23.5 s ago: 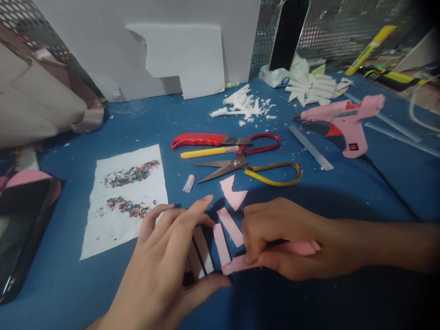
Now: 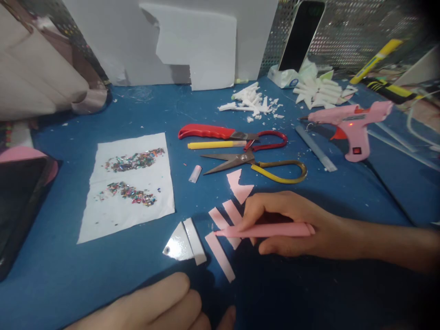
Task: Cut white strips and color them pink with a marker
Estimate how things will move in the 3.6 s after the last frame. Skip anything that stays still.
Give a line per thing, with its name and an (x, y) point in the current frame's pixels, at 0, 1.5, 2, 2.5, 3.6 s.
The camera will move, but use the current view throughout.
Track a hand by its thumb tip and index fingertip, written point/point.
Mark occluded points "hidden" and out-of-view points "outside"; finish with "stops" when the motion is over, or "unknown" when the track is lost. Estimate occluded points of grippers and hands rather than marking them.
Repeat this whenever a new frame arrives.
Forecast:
pink marker: (267, 230) (285, 229) stops
pale paper strip: (220, 256) (220, 256) (218, 247) hidden (211, 237)
right hand: (262, 262)/(241, 238) (275, 215)/(272, 238) stops

